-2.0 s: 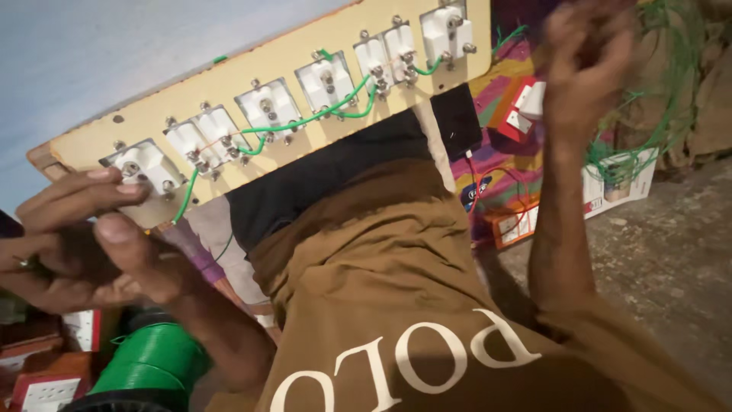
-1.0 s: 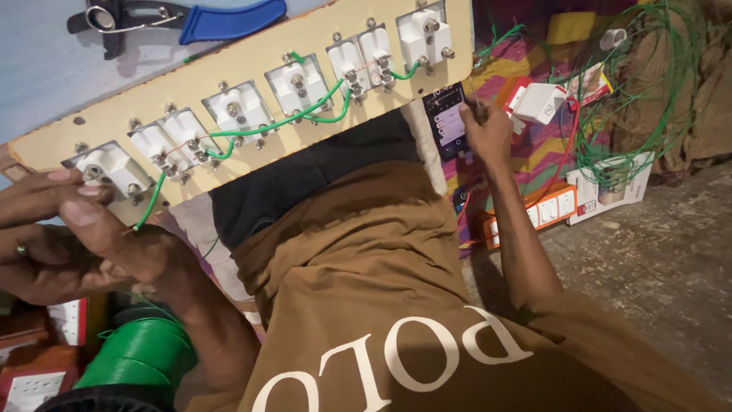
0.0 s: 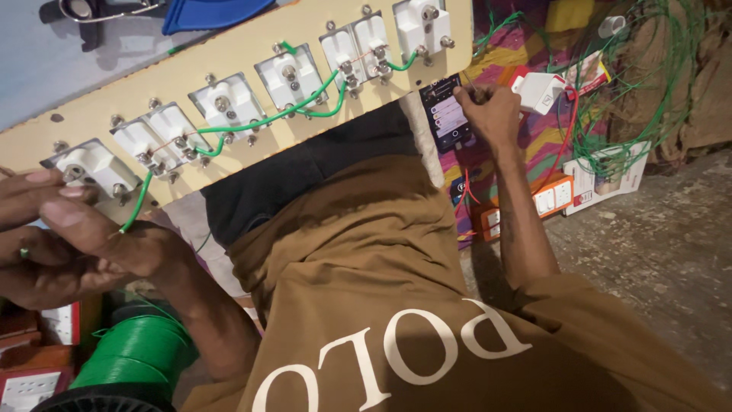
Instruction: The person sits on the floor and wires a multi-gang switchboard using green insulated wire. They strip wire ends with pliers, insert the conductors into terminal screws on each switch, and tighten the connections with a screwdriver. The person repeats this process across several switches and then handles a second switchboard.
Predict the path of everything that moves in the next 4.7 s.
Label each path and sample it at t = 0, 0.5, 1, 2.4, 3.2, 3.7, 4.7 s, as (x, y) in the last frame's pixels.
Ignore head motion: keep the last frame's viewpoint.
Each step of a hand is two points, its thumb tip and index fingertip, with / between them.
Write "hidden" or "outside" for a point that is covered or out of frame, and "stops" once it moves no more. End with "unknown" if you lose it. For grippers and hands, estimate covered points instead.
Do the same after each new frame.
amber-handled screwdriver: (477, 93) (470, 96) (467, 101) hidden hidden hidden (227, 104)
long green insulated wire: (204, 243) (193, 243) (194, 243) (165, 239) (67, 255) outside outside
cream switchboard panel: (240, 98) (230, 101) (235, 102) outside stops
left hand: (96, 184)/(53, 164) (87, 199)/(44, 209) (109, 209)/(85, 196) (124, 166)/(52, 162) (148, 161)/(73, 169) (112, 57)/outside (130, 71)/(59, 124)
right hand: (452, 81)/(464, 84) (435, 91)/(456, 94) (439, 85)/(453, 90) outside (5, 267)/outside (225, 80)/outside (175, 75)/(140, 49)

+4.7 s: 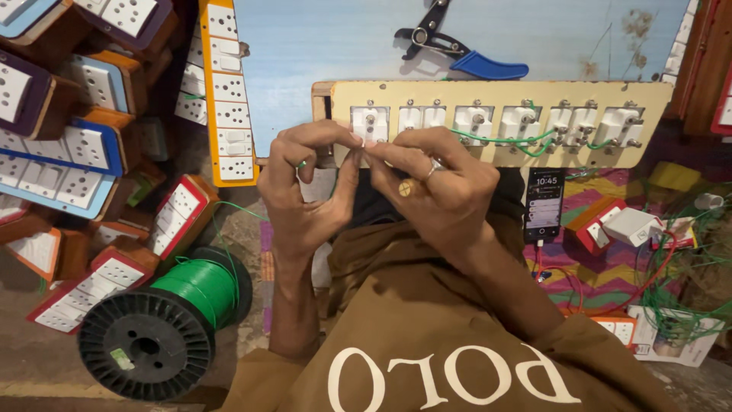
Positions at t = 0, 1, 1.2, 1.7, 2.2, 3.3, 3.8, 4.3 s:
amber-handled screwdriver: (406, 188) (384, 192) (376, 194) hidden hidden (580, 212) (616, 207) (702, 195)
long green insulated wire: (240, 209) (242, 207) (254, 207) hidden hidden (349, 222) (426, 193) (409, 197)
cream switchboard panel: (494, 124) (494, 124) (494, 124) (494, 124) (494, 124) (469, 152) (491, 158) (491, 158)
left hand: (360, 146)/(317, 164) (359, 142)/(309, 156) (359, 155)/(329, 160) (342, 164)/(318, 163) (343, 176)/(320, 183) (440, 188)/(416, 207) (596, 215)/(577, 202) (616, 177)/(609, 163)
right hand: (380, 156)/(383, 143) (377, 157)/(384, 143) (318, 227)/(316, 198) (355, 268)/(310, 263) (375, 244)/(352, 214) (558, 200)/(567, 195) outside outside

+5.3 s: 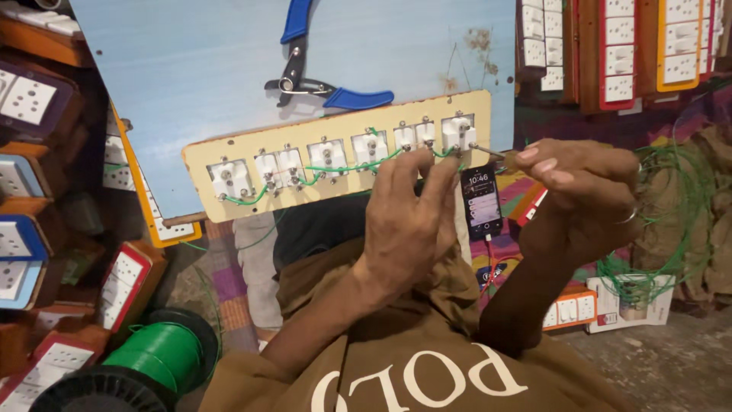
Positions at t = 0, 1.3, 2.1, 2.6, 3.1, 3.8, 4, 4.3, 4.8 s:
blue-handled wire stripper pliers: (309, 80) (309, 80) (309, 80) (309, 80) (309, 80) (365, 45) (472, 15) (499, 225) (422, 233)
amber-handled screwdriver: (512, 159) (543, 131) (546, 135) (549, 137) (586, 58) (303, 134) stops
long green insulated wire: (269, 229) (298, 247) (306, 233) (318, 243) (320, 252) (309, 250) (298, 268) (280, 240) (282, 230)
left hand: (452, 184)/(451, 161) (476, 142)/(477, 129) (477, 139)/(474, 126) (486, 161)/(484, 144) (498, 179)/(494, 168) (471, 192)/(484, 174) (431, 222)/(425, 201) (376, 213)/(370, 201) (391, 215)/(380, 206)
right hand: (558, 185)/(556, 173) (595, 111)/(602, 91) unknown

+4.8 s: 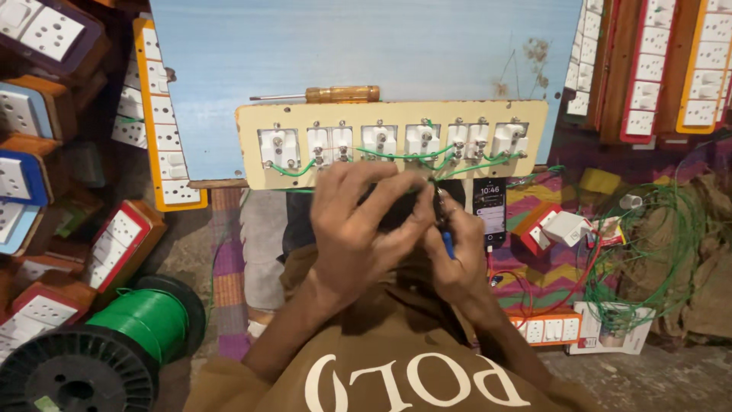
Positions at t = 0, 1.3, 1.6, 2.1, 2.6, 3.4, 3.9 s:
blue-handled wire stripper pliers: (443, 223) (567, 214) (555, 210) (576, 191) (540, 135) (473, 31) (473, 31)
long green insulated wire: (292, 191) (333, 192) (320, 190) (297, 203) (286, 205) (248, 229) (308, 221)
left hand: (419, 194)/(412, 180) (542, 195)/(554, 168) (526, 189)/(510, 167) (540, 218)/(502, 187) (429, 169)/(398, 184) (441, 159)/(413, 173) (433, 166)/(403, 195)
right hand: (421, 222)/(421, 190) (544, 192)/(585, 163) (531, 193)/(551, 173) (564, 190)/(563, 165) unknown

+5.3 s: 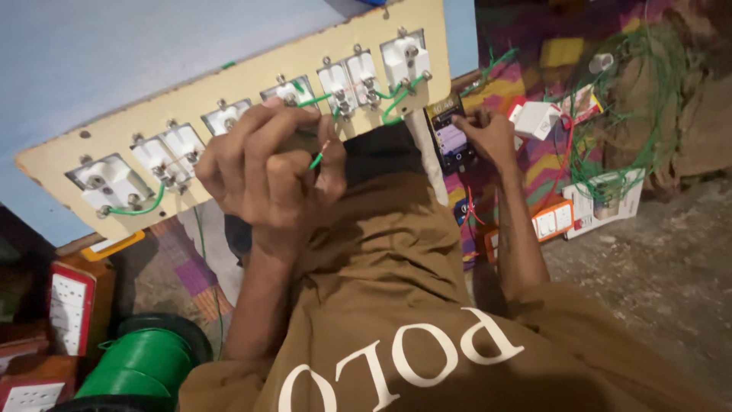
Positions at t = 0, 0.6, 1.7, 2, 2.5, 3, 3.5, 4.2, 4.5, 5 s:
amber-handled screwdriver: hidden hidden (375, 119) (348, 127) (479, 93) (436, 110) (441, 122) (441, 115) (440, 111) (413, 114)
long green insulated wire: (201, 235) (192, 236) (124, 253) (133, 263) (135, 259) (127, 274) (182, 221) (189, 218) (202, 230) (211, 233)
left hand: (323, 113)/(305, 160) (322, 115)/(292, 170) (317, 105)/(290, 142) (327, 111)/(299, 121) (342, 102)/(300, 131) (323, 156)/(288, 180) (305, 153)/(294, 121) (314, 156)/(305, 129) (312, 164)/(309, 113) (318, 147)/(317, 101)
right hand: (445, 109)/(458, 108) (543, 27)/(518, 20) (397, 174)/(401, 141) (395, 128)/(359, 115) (412, 113)/(432, 85) (371, 89)/(379, 76) (376, 107)/(385, 96) (361, 99)/(370, 82) (361, 94)/(369, 77) (364, 94)/(364, 82)

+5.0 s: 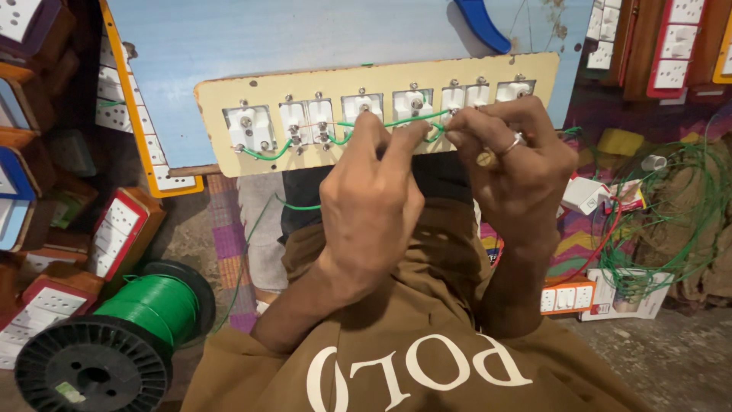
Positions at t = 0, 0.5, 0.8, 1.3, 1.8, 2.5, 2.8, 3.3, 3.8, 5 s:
amber-handled screwdriver: (487, 159) (481, 153) (477, 150) (543, 145) (497, 142) (469, 150) (493, 147) (494, 173) (480, 175) (488, 153)
long green insulated wire: (288, 206) (288, 200) (290, 201) (286, 194) (282, 184) (276, 185) (278, 181) (279, 182) (285, 183) (230, 206)
left hand: (401, 162)/(420, 123) (392, 159)/(413, 119) (398, 156)/(414, 122) (438, 139)/(422, 124) (428, 138)/(418, 122) (431, 136)/(421, 102) (434, 135)/(411, 102) (430, 135)/(423, 112) (428, 136)/(430, 112) (426, 142)/(409, 111)
right hand: (454, 129)/(461, 120) (474, 135)/(453, 117) (462, 127)/(451, 110) (581, 153)/(650, 109) (535, 155)/(571, 135) (511, 159)/(522, 154) (552, 155)/(563, 156) (526, 179)/(540, 168) (501, 183)/(519, 178) (521, 170)/(542, 145)

